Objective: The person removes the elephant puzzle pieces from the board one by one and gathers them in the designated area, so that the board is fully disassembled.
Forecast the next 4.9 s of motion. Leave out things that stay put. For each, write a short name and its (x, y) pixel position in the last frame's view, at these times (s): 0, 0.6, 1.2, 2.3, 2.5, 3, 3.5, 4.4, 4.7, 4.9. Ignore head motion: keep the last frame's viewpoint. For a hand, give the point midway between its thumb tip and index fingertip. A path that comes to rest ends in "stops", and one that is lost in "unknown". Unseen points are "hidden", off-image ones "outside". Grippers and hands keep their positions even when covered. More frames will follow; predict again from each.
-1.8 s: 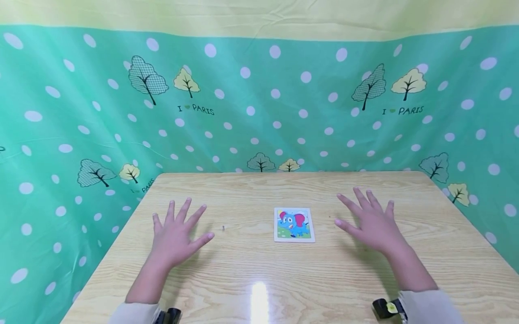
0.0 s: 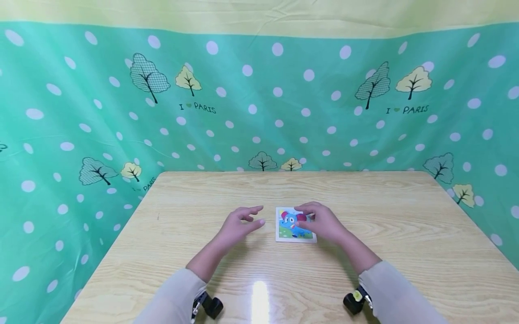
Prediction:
yellow puzzle piece with pink ear: (285, 215) (285, 215) (285, 215) (283, 215) (282, 214) (283, 213) (280, 212) (267, 208) (264, 205) (262, 202)
left hand: (260, 216) (273, 212) (275, 217) (278, 219) (277, 218) (277, 216) (274, 214) (261, 210) (257, 206) (255, 203)

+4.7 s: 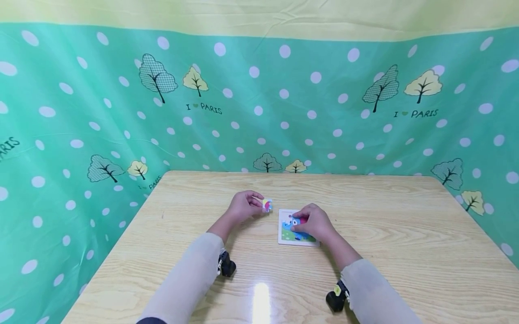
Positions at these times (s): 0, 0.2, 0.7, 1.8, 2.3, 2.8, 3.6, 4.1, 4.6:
yellow puzzle piece with pink ear: (268, 206) (266, 203) (262, 197) stops
left hand: (261, 207) (259, 204) (257, 198) (256, 198) (254, 199) (262, 206) (278, 222) (282, 226) (282, 229)

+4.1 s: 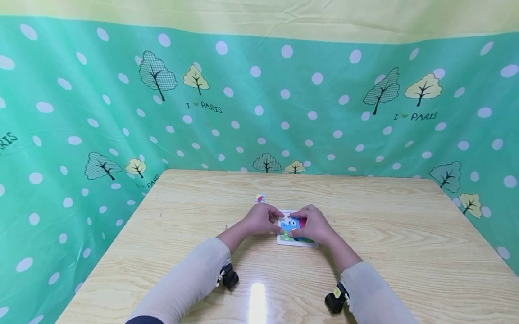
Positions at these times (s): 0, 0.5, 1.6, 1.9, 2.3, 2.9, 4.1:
blue elephant trunk puzzle piece: (286, 226) (286, 226) (286, 225) (286, 225) (284, 221) (279, 217) (261, 209)
left hand: (281, 226) (281, 229) (282, 229) (281, 228) (279, 222) (273, 217) (254, 209)

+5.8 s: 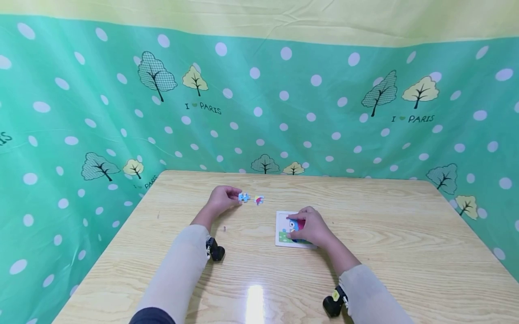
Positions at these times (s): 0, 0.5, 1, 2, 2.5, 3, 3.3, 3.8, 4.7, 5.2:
left hand: (237, 199) (238, 199) (235, 196) (236, 204) (249, 213) (261, 220) (265, 221) (274, 224) (283, 234) (283, 237)

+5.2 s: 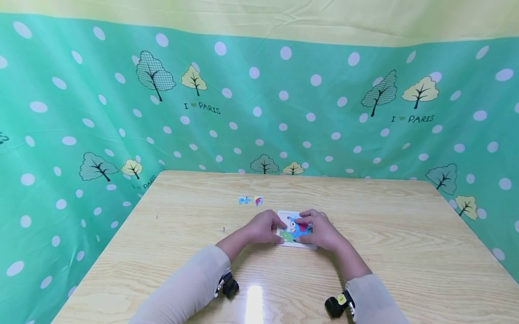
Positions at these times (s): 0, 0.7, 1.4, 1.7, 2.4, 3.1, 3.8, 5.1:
green grass puzzle piece: (286, 236) (286, 235) (286, 235) (285, 235) (277, 229) (264, 220) (246, 213) (228, 197)
left hand: (282, 237) (282, 237) (281, 237) (281, 237) (273, 229) (258, 222) (239, 214) (222, 198)

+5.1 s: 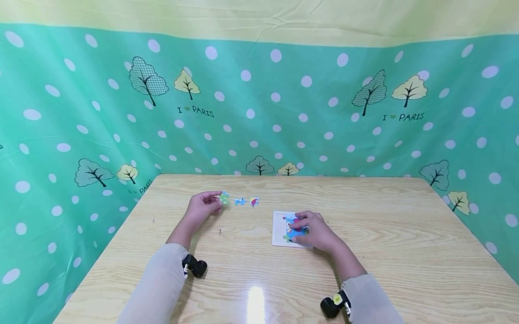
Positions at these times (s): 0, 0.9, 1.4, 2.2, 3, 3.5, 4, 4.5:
left hand: (218, 200) (218, 202) (218, 203) (226, 201) (241, 205) (252, 209) (263, 212) (274, 215)
right hand: (288, 234) (288, 234) (288, 234) (288, 234) (288, 235) (289, 234) (296, 229) (296, 225)

